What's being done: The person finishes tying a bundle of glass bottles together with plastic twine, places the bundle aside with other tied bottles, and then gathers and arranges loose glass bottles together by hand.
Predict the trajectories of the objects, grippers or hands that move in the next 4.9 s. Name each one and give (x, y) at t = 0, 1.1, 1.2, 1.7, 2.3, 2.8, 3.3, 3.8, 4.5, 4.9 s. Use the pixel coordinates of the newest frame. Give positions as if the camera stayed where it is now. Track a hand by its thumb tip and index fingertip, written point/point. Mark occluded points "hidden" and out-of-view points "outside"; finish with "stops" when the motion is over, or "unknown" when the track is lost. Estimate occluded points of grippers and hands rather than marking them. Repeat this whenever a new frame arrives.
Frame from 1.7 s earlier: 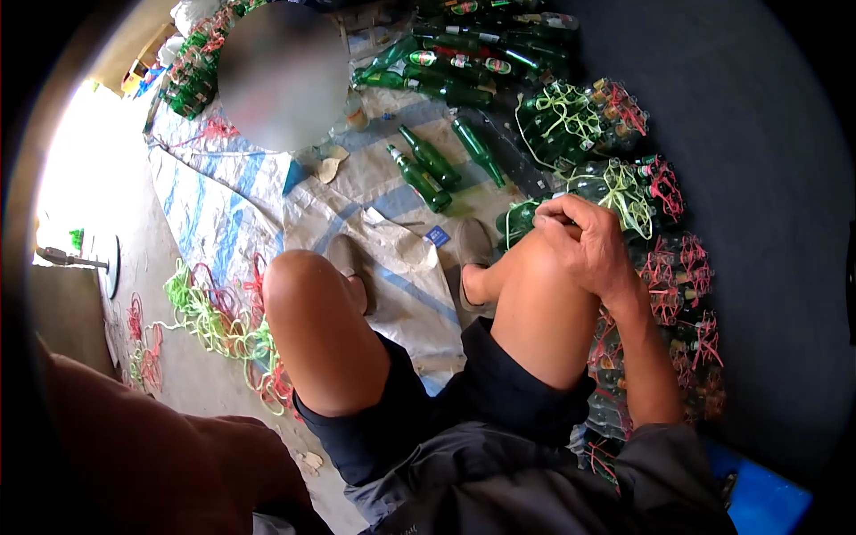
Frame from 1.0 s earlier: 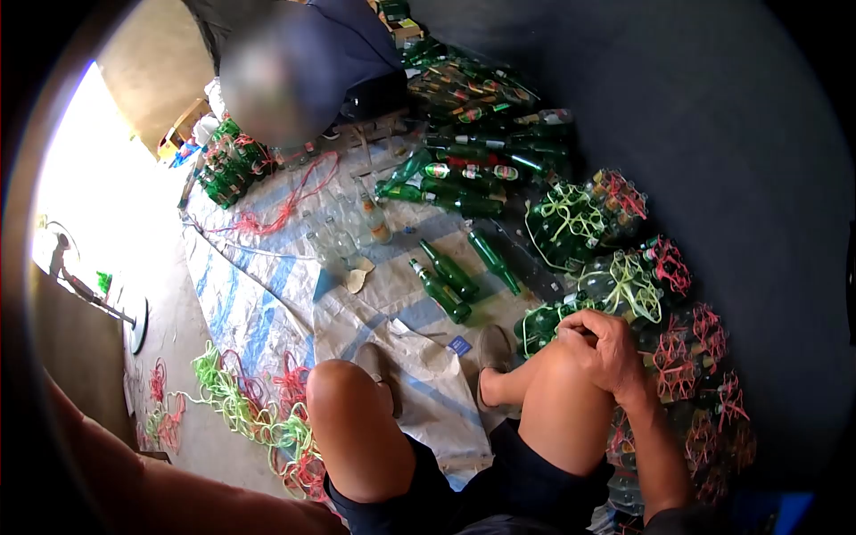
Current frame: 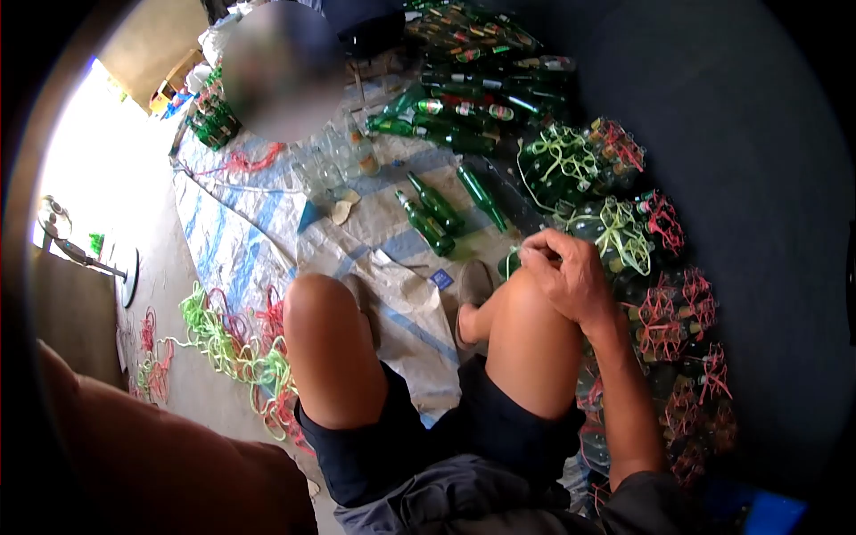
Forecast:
left hand: (367, 492)/(342, 454) outside outside (569, 463)/(555, 463) (279, 384)/(265, 410) (288, 361)/(271, 388) (310, 261)/(299, 282) (364, 267)/(365, 280) (382, 285)/(379, 292) (390, 290)/(387, 294)
right hand: (526, 251)/(527, 248) (523, 250)/(520, 248) (519, 251)/(517, 248) (517, 251)/(515, 253) (467, 294)/(476, 274) (411, 291)/(416, 273) (399, 287)/(409, 268) (404, 280)/(408, 261) (400, 270)/(402, 255) (398, 249)/(393, 240)

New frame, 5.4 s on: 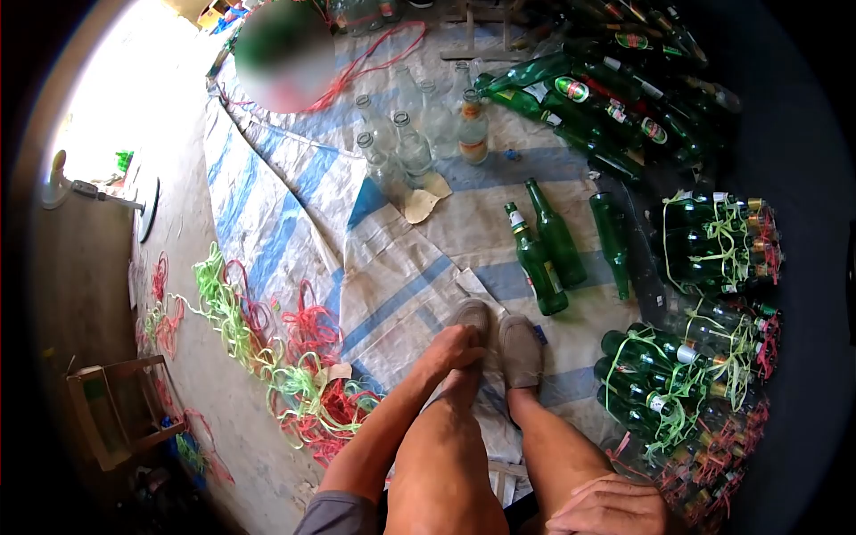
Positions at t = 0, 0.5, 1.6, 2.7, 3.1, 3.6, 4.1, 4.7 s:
green glass bottle with white neck label: (538, 265) (538, 265) (518, 266) (502, 213) (506, 218) (511, 222) (518, 230) (516, 229)
left hand: (482, 354)/(472, 347) (481, 351)/(471, 346) (526, 254)/(508, 254) (516, 236)/(500, 198) (515, 241)/(503, 205) (515, 244)/(506, 205) (515, 251)/(515, 211) (514, 251)/(516, 211)
right hand: outside/(562, 527) (547, 314)/(557, 303) (522, 303)/(543, 286) (539, 243)/(556, 230) (550, 244)/(572, 218) (539, 238)/(558, 211) (541, 242)/(552, 225) (536, 249)/(558, 221)

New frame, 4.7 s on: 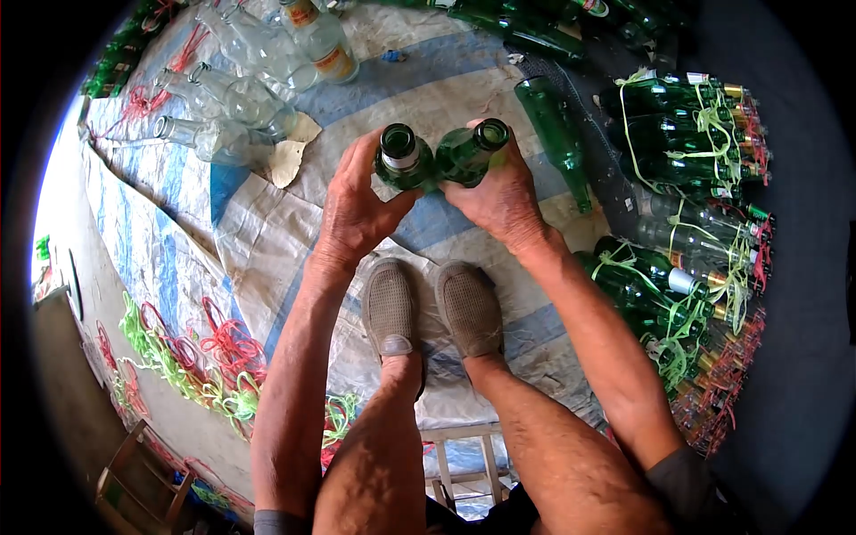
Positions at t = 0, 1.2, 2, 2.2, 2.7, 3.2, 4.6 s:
plain green glass bottle: (554, 135) (552, 130) (560, 132) (549, 149) (537, 162) (526, 166) (530, 159)
left hand: (411, 188)/(397, 130) (406, 213)/(374, 159) (433, 308)/(428, 290) (431, 304)/(427, 291) (427, 302)/(426, 290) (428, 302)/(425, 292) (413, 299)/(411, 291)
right hand: (444, 176)/(470, 127) (572, 179)/(593, 150) (593, 159)/(609, 141) (588, 154)/(605, 135) (551, 163)/(567, 140) (537, 170)/(551, 143) (557, 73)/(563, 36)

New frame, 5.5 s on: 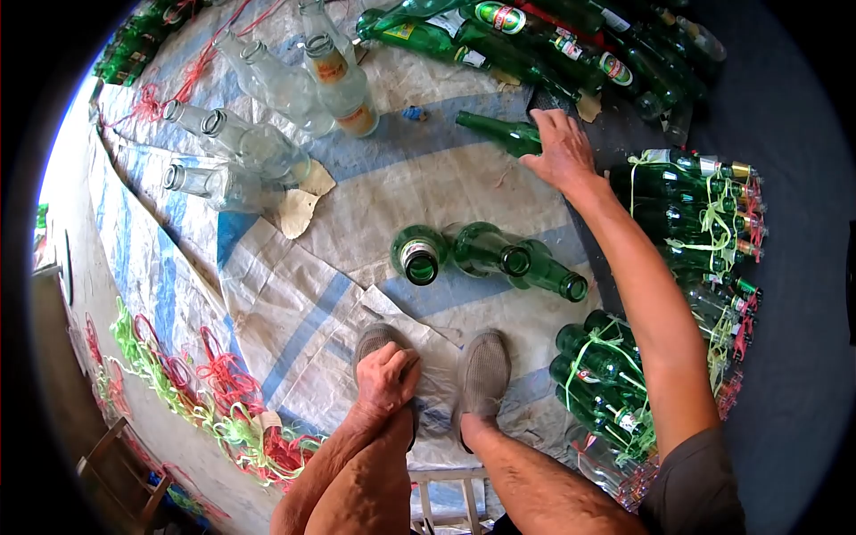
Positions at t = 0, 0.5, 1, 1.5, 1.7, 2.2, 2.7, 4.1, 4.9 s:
plain green glass bottle: (522, 138) (520, 157) (498, 141) (426, 186) (426, 191) stops
plain green glass bottle: (417, 9) (417, 9) (417, 9) (417, 9) (417, 9) (417, 9) (417, 9) outside outside
right hand: (527, 154)/(534, 111) (491, 161)/(493, 139) (491, 140)/(500, 101) (434, 207)/(421, 168) (434, 212)/(416, 176) (438, 216)/(415, 170) (475, 208)/(443, 139) (431, 15)/outside outside

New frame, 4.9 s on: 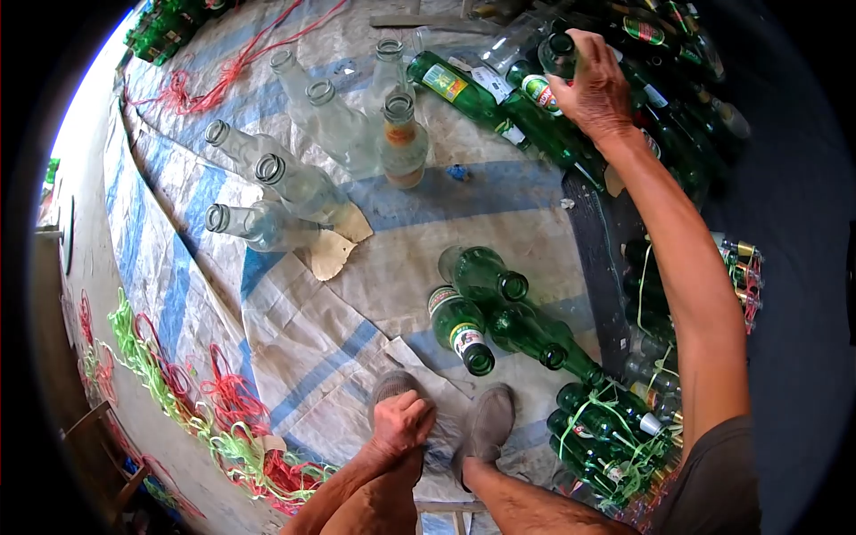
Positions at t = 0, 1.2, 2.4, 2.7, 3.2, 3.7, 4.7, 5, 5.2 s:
plain green glass bottle: (567, 58) (548, 273) (535, 281) stops
plain green glass bottle: (546, 131) (546, 131) (546, 131) (546, 131) (545, 140) (573, 182) (591, 322) stops
right hand: (553, 71)/(566, 34) (533, 295)/(543, 244) (555, 299)/(541, 248) (585, 223)/(589, 196) (578, 193)/(589, 180) (607, 234)/(615, 228) (624, 304)/(636, 295) (613, 305)/(626, 294) (612, 304)/(625, 293)

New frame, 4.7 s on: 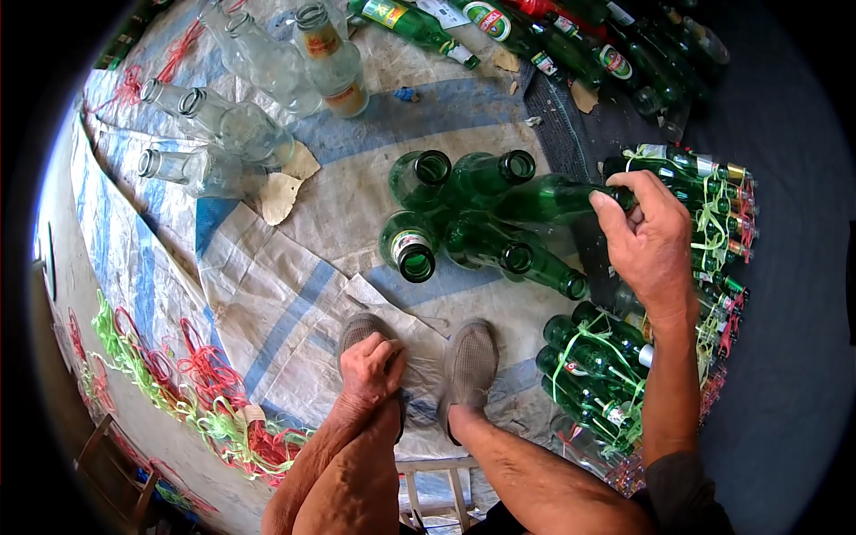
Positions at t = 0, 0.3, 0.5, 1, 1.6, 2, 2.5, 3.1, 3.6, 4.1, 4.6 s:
right hand: (600, 196)/(614, 185) (586, 196)/(601, 182) (585, 195)/(599, 181) (579, 205)/(596, 187) (573, 209)/(589, 185) (568, 219)/(581, 185) (565, 219)/(591, 184) (575, 202)/(594, 184) (572, 208)/(592, 183) (570, 214)/(593, 178) (622, 121)/(611, 133)

